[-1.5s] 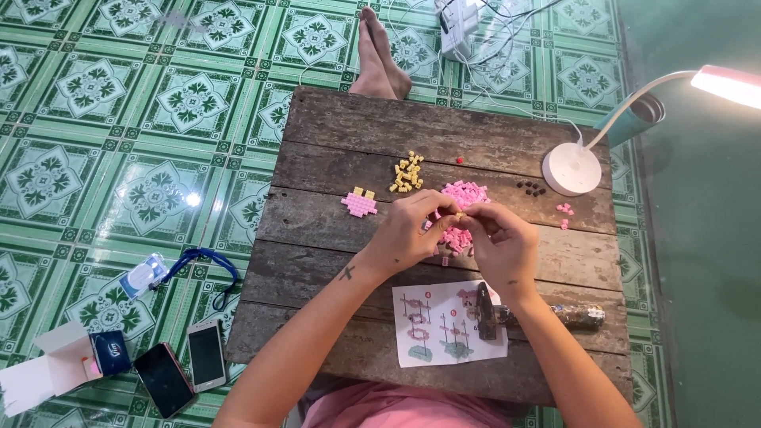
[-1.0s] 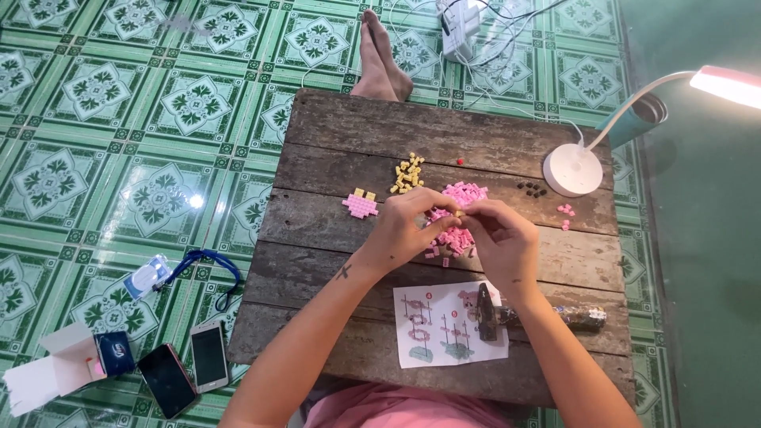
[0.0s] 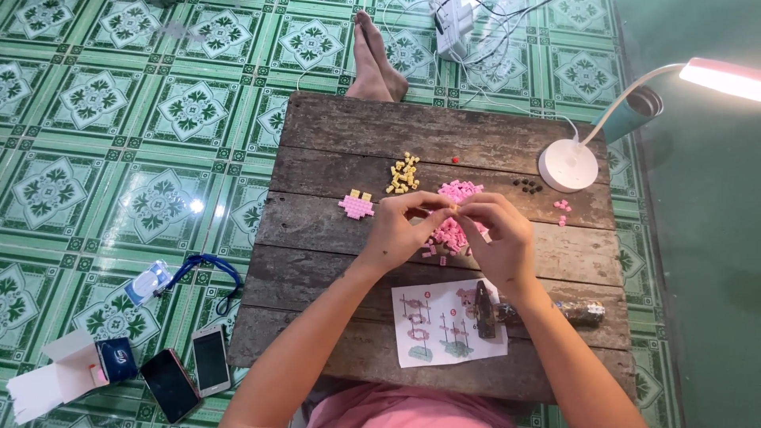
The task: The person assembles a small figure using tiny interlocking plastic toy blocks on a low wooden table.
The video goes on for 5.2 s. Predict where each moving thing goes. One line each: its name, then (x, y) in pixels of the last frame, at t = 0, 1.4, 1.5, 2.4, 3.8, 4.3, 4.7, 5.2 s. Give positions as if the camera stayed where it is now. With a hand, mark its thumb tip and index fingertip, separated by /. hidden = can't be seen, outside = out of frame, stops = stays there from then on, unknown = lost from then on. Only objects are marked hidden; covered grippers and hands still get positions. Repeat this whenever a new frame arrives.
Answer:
small yellow block piece: (454, 208) (456, 219) (456, 221) (455, 235) (455, 218) (452, 217) (453, 215) (452, 227)
left hand: (451, 212)/(454, 203) (453, 225)/(454, 213) (453, 227)/(454, 216) (455, 243)/(454, 235) (452, 218)/(455, 211) (448, 218)/(455, 214) (450, 214)/(456, 211) (444, 232)/(449, 223)
right hand: (458, 212)/(459, 211) (459, 217)/(458, 214) (459, 219)/(456, 213) (452, 238)/(457, 232) (459, 223)/(461, 217) (456, 224)/(448, 220) (460, 226)/(450, 219) (453, 231)/(448, 233)

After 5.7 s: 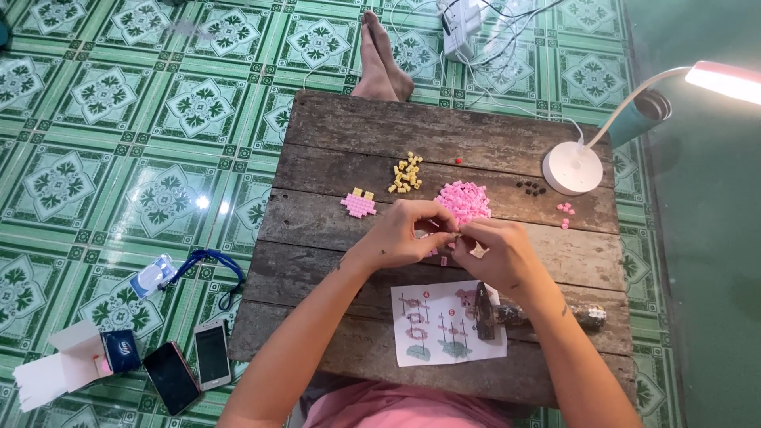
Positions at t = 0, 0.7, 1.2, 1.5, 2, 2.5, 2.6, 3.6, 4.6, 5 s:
left hand: (452, 237)/(456, 229) (448, 232)/(453, 226) (445, 247)/(452, 231) (444, 247)/(456, 230) (446, 248)/(458, 235) (451, 244)/(461, 234) (451, 242)/(462, 233) (452, 227)/(460, 222) (391, 171)/(391, 169) (362, 214)/(361, 189)
right hand: (457, 243)/(464, 250) (455, 238)/(450, 236) (454, 248)/(456, 252) (455, 250)/(454, 255) (450, 254)/(449, 260) (455, 239)/(455, 263) (456, 239)/(457, 262) (464, 234)/(456, 234) (410, 181)/(424, 182) (390, 190)/(399, 189)

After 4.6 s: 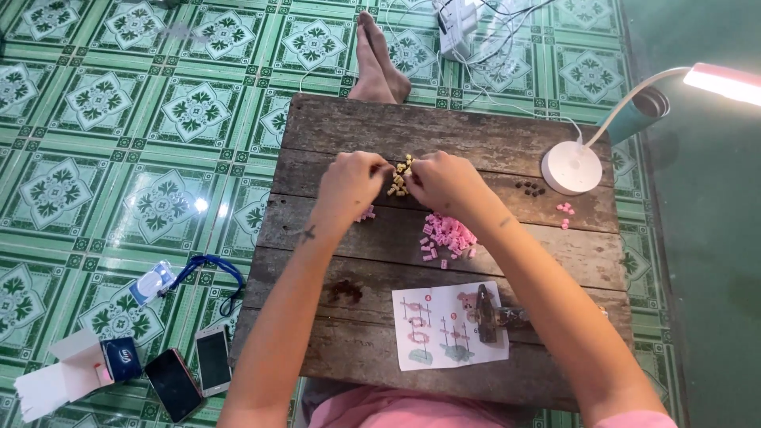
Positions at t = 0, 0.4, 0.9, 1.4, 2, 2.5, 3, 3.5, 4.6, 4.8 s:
flat pink block assembly: (366, 213) (354, 206) (408, 215) (433, 215) (430, 211) (428, 218) (407, 196) (396, 225) stops
small yellow block piece: hidden hidden hidden (447, 223) (439, 224) (427, 242) (416, 258) (406, 274) stops
small yellow block piece: (366, 196) (365, 195) (426, 212) hidden hidden hidden hidden hidden (437, 224) (439, 225)
left hand: (392, 173)/(391, 172) (363, 218)/(361, 192) (416, 214)/(421, 215) (437, 222)/(438, 210) (432, 214)/(430, 210) (432, 226)/(431, 208) (409, 201)/(405, 189) (405, 222)/(412, 207) (435, 226)/(437, 217) (434, 230)/(440, 220)
right hand: (410, 183)/(424, 184) (391, 193)/(400, 191) (430, 222)/(421, 204) (450, 220)/(450, 211) (435, 241)/(436, 226) (437, 229)/(436, 219) (418, 258)/(414, 253) (443, 240)/(419, 232) (435, 234)/(434, 221) (442, 228)/(439, 216)

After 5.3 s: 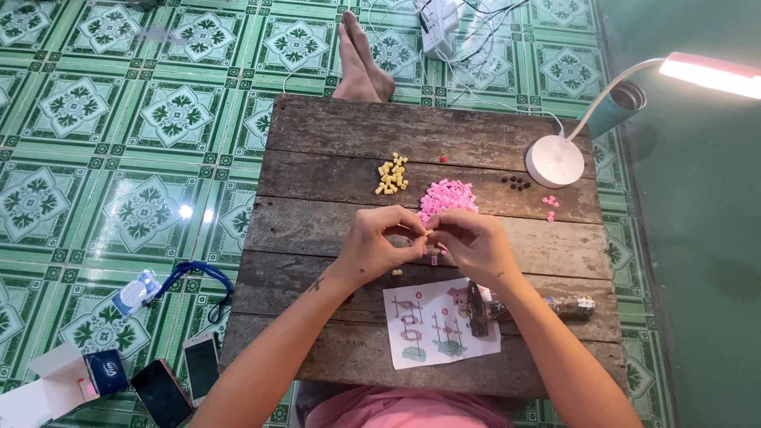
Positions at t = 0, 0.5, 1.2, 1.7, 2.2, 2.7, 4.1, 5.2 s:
small yellow block piece: (397, 272) (397, 272) (397, 272) (398, 273) (432, 220) (429, 219) (406, 188) hidden
left hand: (428, 242)/(425, 231) (422, 237)/(422, 227) (368, 180)/(375, 173) (392, 197)/(399, 193) (427, 232)/(431, 222) (424, 225)/(425, 217) (405, 191)/(405, 183) (366, 166)/(369, 165)
right hand: (430, 233)/(427, 231) (427, 230)/(423, 227) (397, 182)/(392, 170) (402, 276)/(398, 268) (431, 229)/(429, 217) (431, 224)/(430, 218) (414, 191)/(409, 185) (399, 234)/(403, 218)

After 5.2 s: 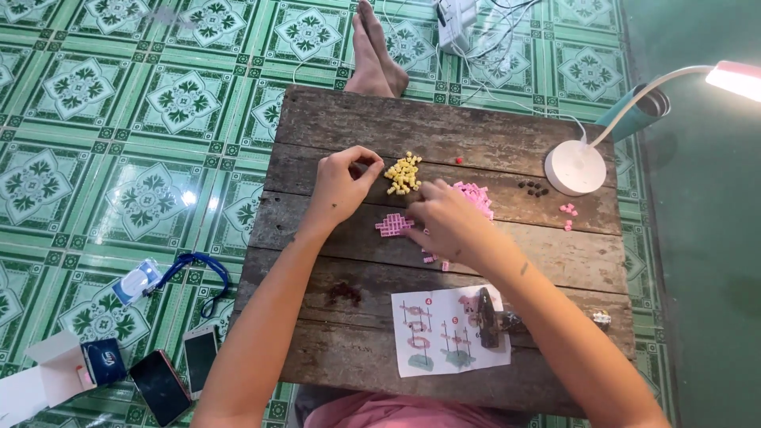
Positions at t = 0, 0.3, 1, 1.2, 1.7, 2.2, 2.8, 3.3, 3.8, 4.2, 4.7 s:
flat pink block assembly: (394, 225) (397, 220) (433, 212) (437, 212) (440, 224) (433, 214) (431, 213) (434, 220) (435, 212) stops
left hand: (379, 164)/(381, 163) (403, 187)/(402, 184) (440, 216)/(447, 202) (439, 217)/(444, 201) (444, 229)/(448, 212) (437, 215)/(442, 199) (432, 214)/(434, 197) (436, 218)/(440, 204) (438, 212)/(412, 223) (437, 216)/(439, 201) (441, 212)/(439, 203)
right hand: (409, 236)/(414, 220) (418, 233)/(414, 219) (458, 224)/(454, 215) (457, 223)/(453, 209) (452, 228)/(449, 222) (454, 224)/(460, 217) (451, 227)/(446, 218) (440, 233)/(439, 222) (444, 228)/(444, 208) (443, 223)/(443, 217) (453, 223)/(449, 223)

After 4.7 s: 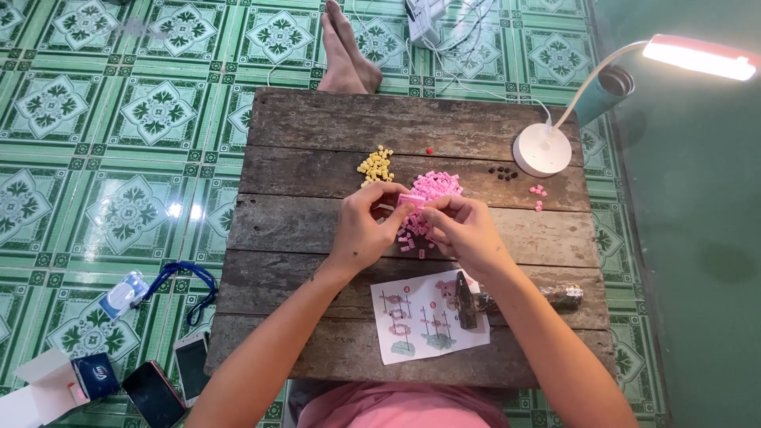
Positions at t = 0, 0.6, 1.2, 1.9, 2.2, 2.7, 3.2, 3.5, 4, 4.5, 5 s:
left hand: (411, 201)/(409, 192) (404, 200)/(403, 192) (416, 212)/(419, 194) (407, 202)/(411, 185) (413, 209)/(417, 191) (409, 204)/(408, 189) (411, 203)/(412, 189) (414, 206)/(416, 191) (416, 213)/(424, 200) (406, 200)/(410, 183) (408, 204)/(415, 189)
right hand: (425, 211)/(422, 212) (417, 212)/(412, 212) (425, 215)/(420, 208) (421, 213)/(432, 197) (420, 213)/(424, 212) (417, 211)/(424, 197) (414, 227)/(421, 226) (428, 211)/(431, 205) (422, 216)/(421, 209) (429, 212)/(430, 201) (420, 216)/(417, 205)

